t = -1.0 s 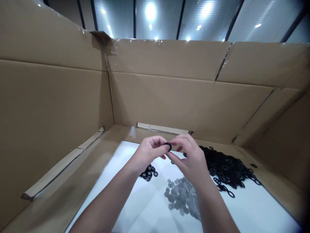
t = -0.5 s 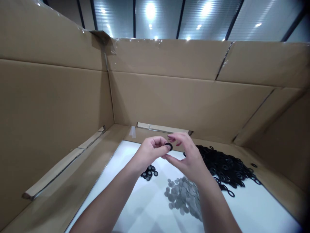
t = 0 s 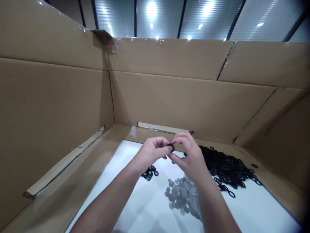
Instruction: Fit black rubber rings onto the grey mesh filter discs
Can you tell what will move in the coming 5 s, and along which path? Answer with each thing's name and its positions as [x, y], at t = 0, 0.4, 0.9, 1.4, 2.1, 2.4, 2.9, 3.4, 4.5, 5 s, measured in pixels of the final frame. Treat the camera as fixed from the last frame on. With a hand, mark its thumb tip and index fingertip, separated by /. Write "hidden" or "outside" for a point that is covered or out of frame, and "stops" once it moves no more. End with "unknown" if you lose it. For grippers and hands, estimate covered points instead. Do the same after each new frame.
black rubber ring with mesh insert: [170, 148] [171, 149] [172, 149] [171, 148] [169, 147] [162, 140] [172, 154] [176, 155] [170, 150] [169, 150]
left hand: [174, 148]/[170, 151] [174, 148]/[169, 151] [174, 149]/[170, 152] [174, 148]/[170, 151] [172, 146]/[168, 149] [165, 140]/[162, 142] [174, 153]/[171, 157] [175, 158]/[173, 159] [172, 150]/[168, 154] [172, 150]/[167, 153]
right hand: [170, 150]/[173, 145] [170, 151]/[175, 145] [169, 152]/[173, 143] [168, 151]/[169, 144] [165, 148]/[175, 143] [190, 143]/[202, 132] [172, 157]/[168, 147] [174, 153]/[166, 137] [167, 152]/[169, 145] [167, 154]/[169, 144]

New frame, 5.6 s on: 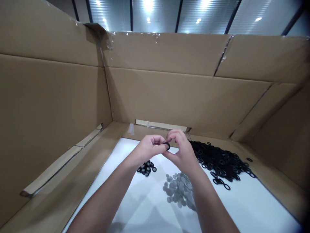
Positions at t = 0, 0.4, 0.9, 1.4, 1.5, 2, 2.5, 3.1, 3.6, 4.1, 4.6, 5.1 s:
black rubber ring with mesh insert: [167, 146] [166, 146] [152, 151] [136, 158] [136, 156] [136, 162] [135, 169] stops
black rubber ring: hidden hidden hidden hidden [222, 182] [188, 158] [130, 139] [118, 157] [130, 156] [146, 154] [172, 151] [161, 134]
grey mesh filter disc: hidden hidden hidden hidden hidden hidden hidden hidden hidden hidden [168, 180] [171, 135]
left hand: [168, 146]/[164, 149] [168, 146]/[164, 149] [153, 153]/[152, 153] [145, 152]/[143, 152] [147, 151]/[145, 151] [165, 157]/[165, 156] [131, 143]/[129, 147] [118, 165]/[118, 161] [135, 161]/[132, 162] [167, 148]/[163, 158] [176, 152]/[176, 160] [164, 133]/[164, 135]
right hand: [164, 148]/[169, 143] [162, 148]/[169, 142] [211, 161]/[214, 160] [219, 180]/[218, 183] [220, 180]/[220, 185] [193, 159]/[193, 162] [168, 175]/[166, 173] [177, 183]/[174, 180] [167, 189]/[164, 188] [169, 189]/[166, 190] [172, 179]/[170, 182] [174, 134]/[173, 139]

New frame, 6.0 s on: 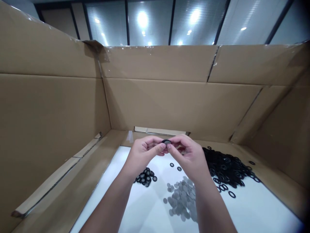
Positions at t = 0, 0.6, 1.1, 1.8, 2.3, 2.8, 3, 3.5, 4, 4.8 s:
black rubber ring: [166, 142] [170, 144] [172, 144] [170, 143] [170, 147] [172, 149] [170, 149] [170, 146] [171, 146] [172, 149]
grey mesh filter disc: [167, 143] [170, 145] stops
left hand: [167, 145]/[166, 144] [168, 146]/[166, 145] [167, 146]/[166, 146] [169, 146]/[165, 145] [166, 147]/[164, 146] [168, 152]/[168, 151] [168, 151]/[166, 150] [167, 148]/[165, 148] [167, 148]/[166, 147] [168, 153]/[168, 151]
right hand: [168, 145]/[167, 145] [169, 145]/[170, 148] [170, 145]/[172, 149] [170, 145]/[170, 146] [168, 147]/[170, 150] [173, 151]/[174, 156] [170, 151]/[171, 154] [169, 147]/[171, 151] [171, 148]/[171, 150] [172, 153]/[173, 157]

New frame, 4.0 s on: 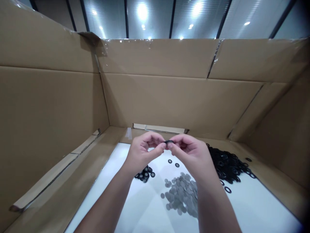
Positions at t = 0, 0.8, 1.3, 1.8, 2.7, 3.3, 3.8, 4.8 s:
grey mesh filter disc: [170, 144] [169, 143] [169, 142] [168, 143] [167, 144] [166, 139] [166, 140] [170, 143]
right hand: [169, 144]/[169, 146] [170, 149]/[171, 154] [167, 141]/[168, 144] [167, 143]/[167, 146] [166, 144]/[166, 147] [166, 139]/[165, 141] [165, 139]/[166, 143] [168, 142]/[172, 146]

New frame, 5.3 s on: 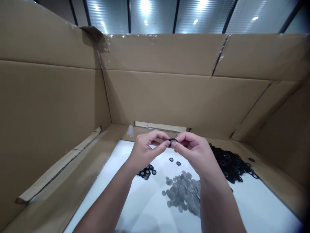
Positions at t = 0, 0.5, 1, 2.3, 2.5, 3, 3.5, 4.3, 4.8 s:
right hand: [172, 142]/[177, 147] [171, 138]/[173, 141] [170, 143]/[175, 148] [169, 138]/[169, 142] [169, 140]/[169, 144] [169, 139]/[170, 143] [168, 141]/[170, 144] [170, 145]/[176, 150] [173, 140]/[174, 141]

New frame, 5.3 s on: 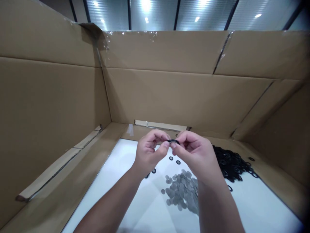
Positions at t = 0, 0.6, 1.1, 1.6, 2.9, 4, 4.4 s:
black rubber ring: [173, 142] [171, 138] [170, 137] [171, 141] [171, 142] [169, 134] [168, 137]
grey mesh filter disc: [173, 143] hidden hidden [171, 141] [171, 142] [169, 134] [168, 138]
left hand: [169, 142]/[167, 142] [167, 140]/[166, 139] [167, 137]/[166, 136] [169, 143]/[166, 146] [167, 141]/[165, 144] [167, 136]/[165, 135] [165, 138]/[164, 137]
right hand: [171, 143]/[179, 149] [170, 141]/[171, 144] [169, 139]/[170, 140] [169, 143]/[171, 145] [168, 144]/[172, 148] [170, 133]/[170, 135] [166, 137]/[167, 140]

